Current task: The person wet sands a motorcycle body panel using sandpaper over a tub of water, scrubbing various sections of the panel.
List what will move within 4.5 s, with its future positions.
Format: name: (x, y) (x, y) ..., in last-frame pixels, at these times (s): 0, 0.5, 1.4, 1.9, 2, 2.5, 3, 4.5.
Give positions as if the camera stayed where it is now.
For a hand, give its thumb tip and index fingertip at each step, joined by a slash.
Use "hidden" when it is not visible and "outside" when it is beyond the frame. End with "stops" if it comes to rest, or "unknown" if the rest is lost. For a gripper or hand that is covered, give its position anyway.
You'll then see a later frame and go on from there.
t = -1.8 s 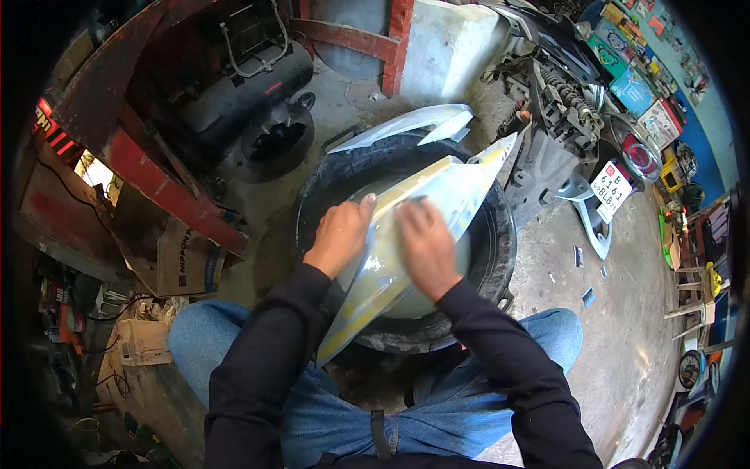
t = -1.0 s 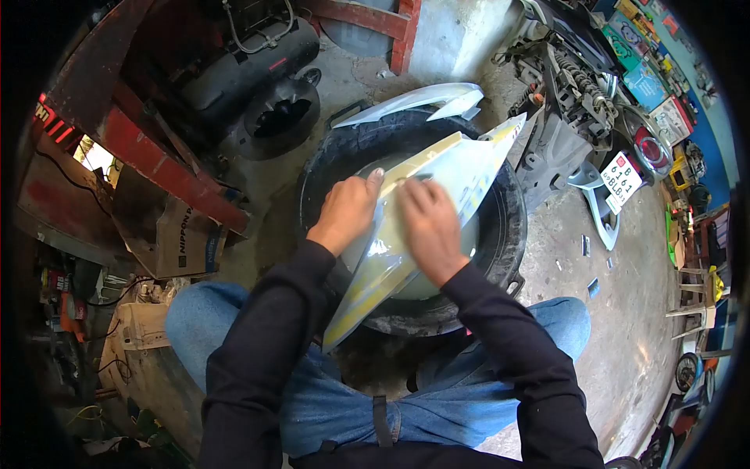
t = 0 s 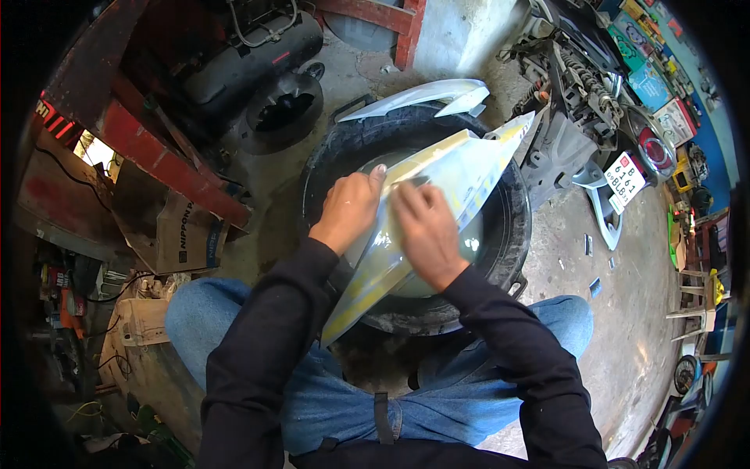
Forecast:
small dark piece of sandpaper: (416, 183) (414, 178) (410, 181) (413, 183) (431, 166) (423, 184) (414, 190) (423, 189)
right hand: (403, 215)/(397, 189) (405, 211)/(394, 186) (409, 211)/(401, 185) (405, 217)/(396, 191) (416, 203)/(410, 175) (422, 217)/(410, 188) (403, 225)/(395, 195) (409, 217)/(401, 190)

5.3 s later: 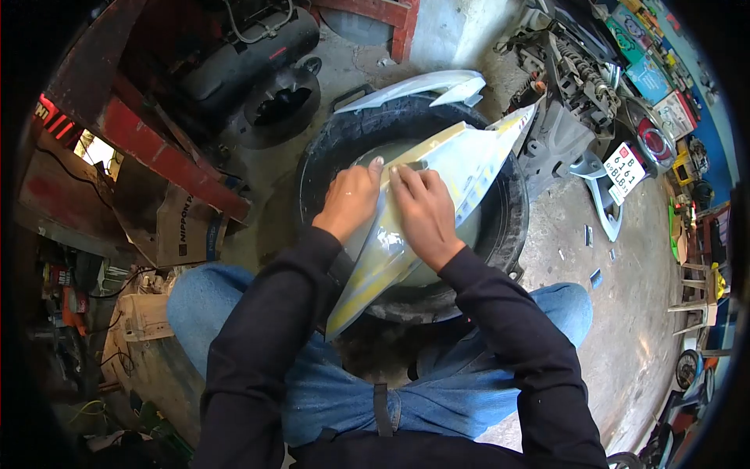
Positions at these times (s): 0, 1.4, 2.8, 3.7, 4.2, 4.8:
small dark piece of sandpaper: (414, 168) (411, 175) (406, 206) (413, 183) (410, 182) (421, 173)
left hand: (376, 159)/(364, 188) (376, 156)/(367, 184) (380, 199)/(378, 195) (382, 162)/(365, 192) (384, 167)/(376, 191) (385, 165)/(377, 189)
right hand: (400, 205)/(392, 178) (402, 204)/(390, 179) (424, 228)/(402, 208) (404, 218)/(390, 189) (402, 215)/(390, 186) (407, 204)/(394, 178)

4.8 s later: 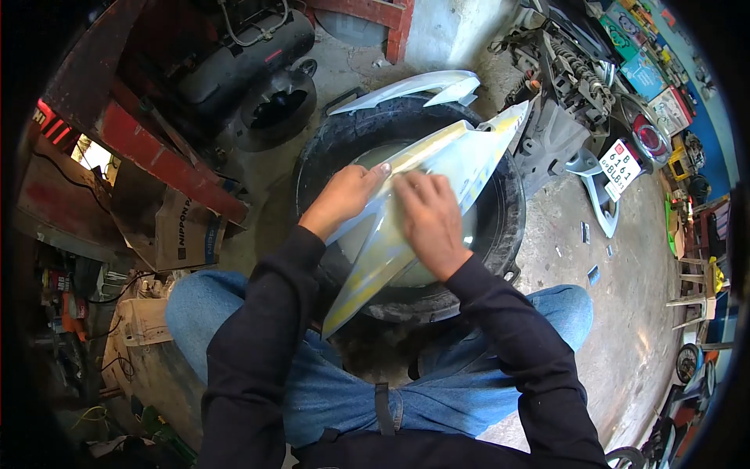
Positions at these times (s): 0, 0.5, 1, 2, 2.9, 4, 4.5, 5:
small dark piece of sandpaper: (418, 174) (419, 177) (415, 175) (407, 179) (423, 168) (395, 204) (394, 208) (417, 180)
left hand: (383, 166)/(375, 190) (382, 165)/(376, 189) (379, 165)/(374, 188) (379, 165)/(373, 187) (375, 198)/(373, 186) (390, 165)/(356, 197) (383, 160)/(359, 191) (380, 159)/(359, 192)
right hand: (405, 204)/(392, 179) (410, 200)/(400, 174) (406, 207)/(391, 182) (406, 208)/(388, 184) (433, 189)/(420, 169) (391, 237)/(382, 215) (395, 232)/(386, 211) (412, 210)/(405, 185)

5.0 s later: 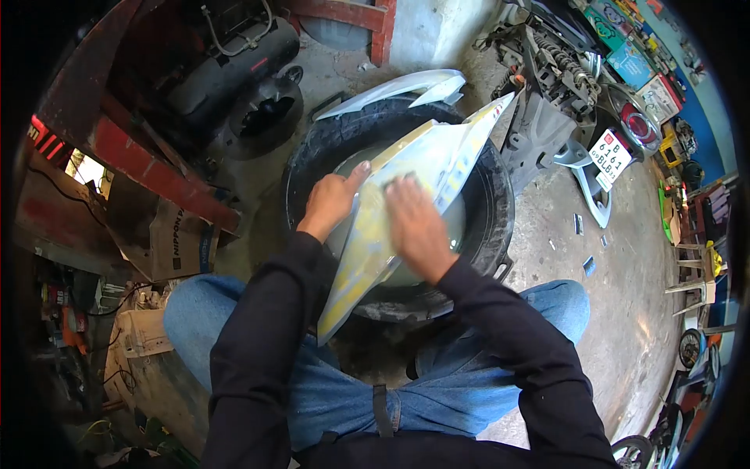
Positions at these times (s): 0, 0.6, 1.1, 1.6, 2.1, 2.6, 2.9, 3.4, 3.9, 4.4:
white and yellow motorcycle body panel: (398, 203) (395, 198) (380, 192) stops
small dark piece of sandpaper: (402, 179) (409, 185) (409, 168) (409, 176) (412, 178) (412, 180) (417, 169) (418, 163) (414, 168) (413, 170)
left hand: (366, 161)/(347, 194) (376, 170)/(339, 181) (375, 174)/(342, 154) (377, 174)/(345, 155) stops
right hand: (399, 209)/(391, 185) (411, 210)/(405, 181) (415, 192)/(403, 173) (412, 203)/(400, 189) (417, 203)/(403, 186) (412, 205)/(403, 186) (417, 194)/(408, 174) (414, 192)/(407, 175) (414, 195)/(406, 178) (412, 200)/(400, 183)

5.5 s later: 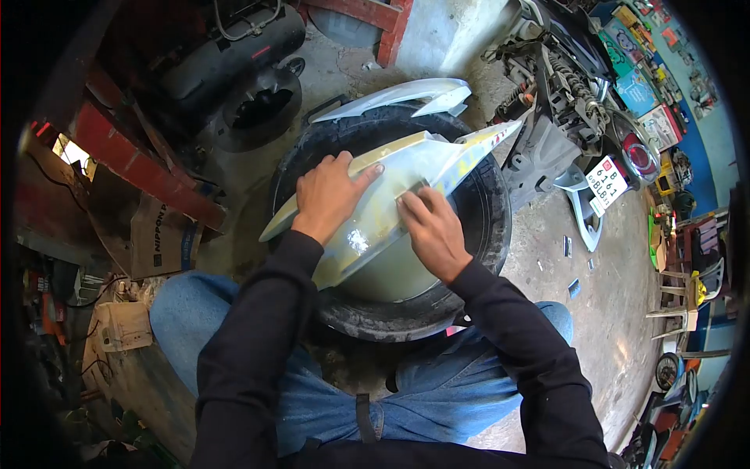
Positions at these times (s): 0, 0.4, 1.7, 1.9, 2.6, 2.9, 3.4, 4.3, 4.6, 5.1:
small dark piece of sandpaper: (416, 189) (420, 191) (417, 186) (415, 175) (420, 196) (416, 172) (417, 185) (419, 175) (427, 225) (413, 233)
right hand: (412, 218)/(401, 197) (415, 223)/(405, 198) (411, 215)/(403, 191) (407, 210)/(399, 184) (411, 218)/(403, 192) (408, 203)/(399, 176) (409, 209)/(398, 185) (438, 198)/(417, 174) (432, 222)/(425, 176) (402, 249)/(387, 196)

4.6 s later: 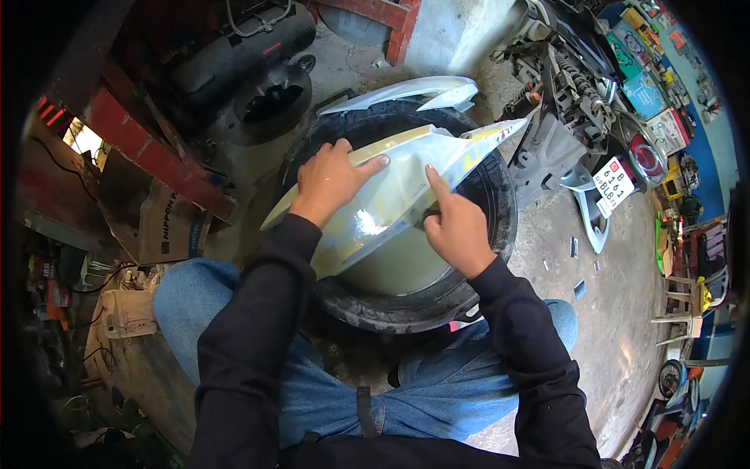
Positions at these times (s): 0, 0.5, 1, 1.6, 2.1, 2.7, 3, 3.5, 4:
white and yellow motorcycle body panel: (382, 191) (382, 189) (374, 183) (366, 170) (367, 177) (371, 195) (368, 192) (372, 193) (378, 184)
small dark piece of sandpaper: (431, 216) (418, 224) (405, 232) (416, 225) (423, 224) (387, 142) (401, 172) (422, 155) (422, 166)
left hand: (383, 160)/(344, 152) (377, 157)/(342, 149) (371, 149)/(339, 143) (366, 170)/(340, 130) (355, 165)/(336, 135) (366, 177)/(341, 145) (368, 179)/(342, 150) (367, 175)/(348, 154) (380, 161)/(360, 136)
right hand: (437, 213)/(430, 168) (407, 240)/(393, 187) (408, 233)/(392, 188) (418, 221)/(416, 217) (420, 210)/(416, 207) (400, 138)/(381, 129) (411, 197)/(396, 175) (422, 182)/(412, 160) (424, 193)/(413, 171)

